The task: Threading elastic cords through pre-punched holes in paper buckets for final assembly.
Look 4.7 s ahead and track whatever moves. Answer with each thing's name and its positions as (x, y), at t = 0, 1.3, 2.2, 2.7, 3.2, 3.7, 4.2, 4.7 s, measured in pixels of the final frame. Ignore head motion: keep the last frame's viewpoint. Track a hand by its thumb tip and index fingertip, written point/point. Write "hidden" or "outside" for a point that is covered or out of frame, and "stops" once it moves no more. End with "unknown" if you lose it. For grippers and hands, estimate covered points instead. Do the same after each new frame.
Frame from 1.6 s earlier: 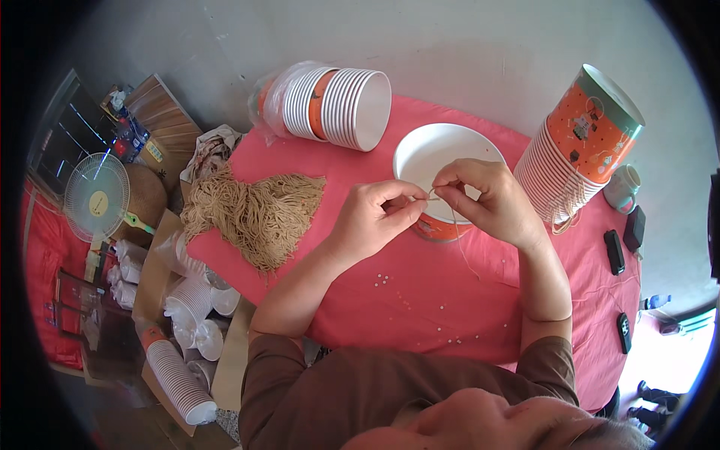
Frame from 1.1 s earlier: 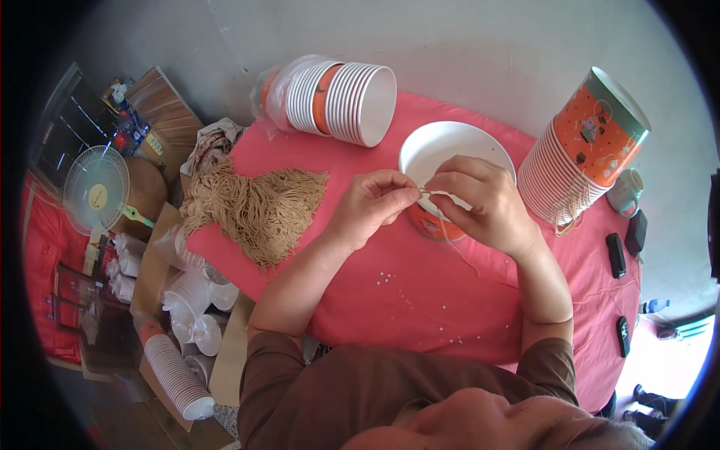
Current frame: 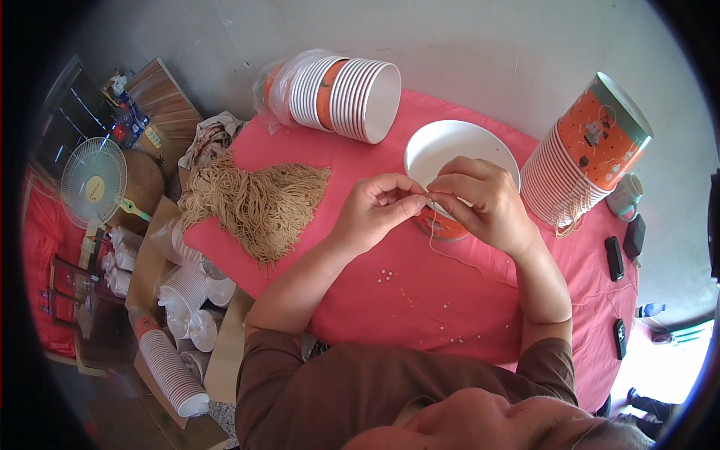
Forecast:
tan elastic cord: (433, 232) (430, 235) (436, 234) (437, 233) (444, 234) (450, 222) (448, 235) (470, 171)
left hand: (420, 201)/(425, 194) (424, 209)/(423, 202) (408, 194)/(413, 193) (414, 198)/(419, 193) (413, 194)/(412, 187) (407, 189)/(409, 183) (419, 199)/(417, 191) (414, 196)/(414, 192)
right hand: (439, 199)/(441, 192) (430, 206)/(441, 203) (433, 206)/(431, 194) (437, 199)/(435, 191) (444, 199)/(442, 191) (451, 190)/(451, 181) (445, 213)/(440, 190) (488, 183)/(490, 164)

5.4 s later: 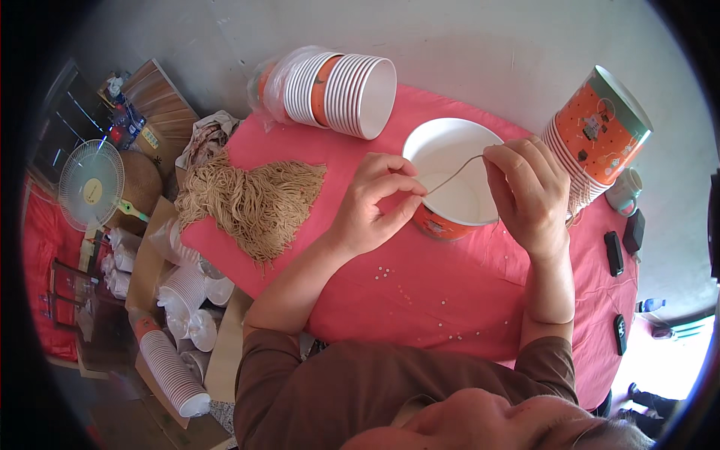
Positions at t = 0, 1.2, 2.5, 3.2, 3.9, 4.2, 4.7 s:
orange paper bucket with white interior: (453, 177) (437, 168) (425, 168) (421, 168) (426, 166) (449, 152) (455, 149)
tan elastic cord: (470, 160) (471, 158) (459, 164) (427, 164) (417, 178) (437, 159) (439, 149)
left hand: (415, 199)/(417, 193) (383, 155)/(381, 140) (439, 215)/(433, 206) (421, 207)/(421, 203) (419, 219)/(415, 216) (422, 219)/(423, 215) (421, 221)/(425, 218)
right hand: (489, 166)/(493, 155) (527, 189)/(530, 172) (516, 169)/(516, 155) (441, 207)/(437, 198) (452, 207)/(453, 201) (456, 209)/(459, 207) (457, 214)/(461, 210)

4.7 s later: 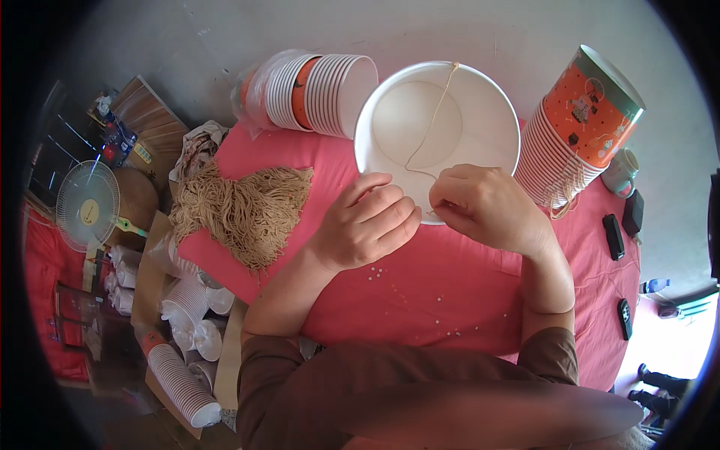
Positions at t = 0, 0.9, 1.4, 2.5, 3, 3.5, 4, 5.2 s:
orange paper bucket with white interior: (436, 143) (442, 159) (440, 159) (446, 165) stops
tan elastic cord: (421, 144) (450, 140) (448, 140) (437, 181) (444, 177) (440, 178) (444, 168) (449, 161)
left hand: (407, 220)/(411, 216) (398, 186)/(399, 172) (410, 195)/(404, 189) (421, 161)/(418, 138) (426, 168)/(430, 159) (427, 171)/(429, 174) (433, 185)/(430, 181) (423, 176)/(427, 173)
right hand: (445, 210)/(448, 206) (427, 207)/(427, 196) (424, 200)/(421, 189) (440, 168)/(430, 154) (452, 164)/(450, 158) (442, 170)/(444, 166) (446, 178)/(436, 166) (466, 161)/(466, 157)

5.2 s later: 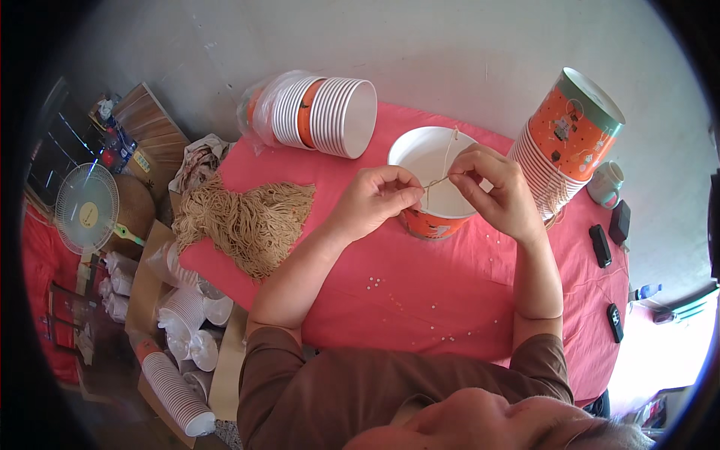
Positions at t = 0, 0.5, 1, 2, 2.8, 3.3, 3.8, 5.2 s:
tan elastic cord: (441, 179) (428, 190) (426, 191) (430, 189) (442, 158) (444, 159) (422, 185) (423, 195)
left hand: (418, 193)/(422, 190) (418, 194)/(424, 193) (421, 201)/(423, 193) (425, 199)/(426, 191) (410, 189)/(413, 191) (406, 179)/(413, 183) (414, 190)/(417, 185) (410, 201)/(408, 196)
right hand: (456, 179)/(456, 175) (436, 191)/(438, 186) (434, 192)/(435, 188) (432, 191)/(430, 201) (424, 197)/(426, 190) (425, 195)/(428, 186) (433, 185)/(436, 183) (438, 200)/(443, 193)

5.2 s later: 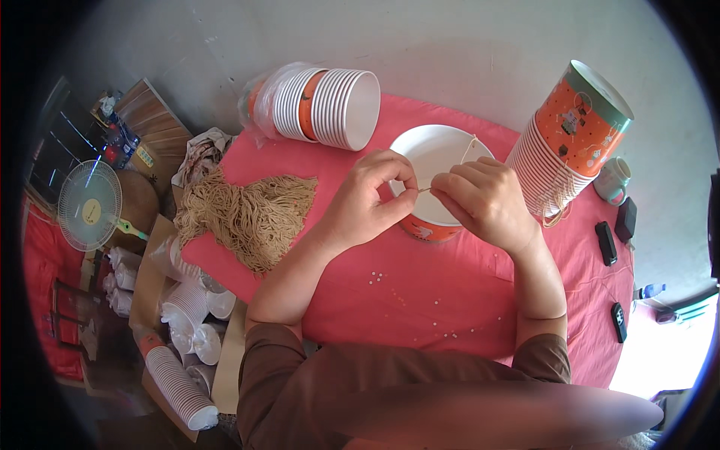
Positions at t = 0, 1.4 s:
tan elastic cord: (425, 189) (445, 180)
left hand: (412, 195)/(410, 190) (406, 224)/(407, 208)
right hand: (441, 194)/(446, 187) (485, 154)/(491, 151)

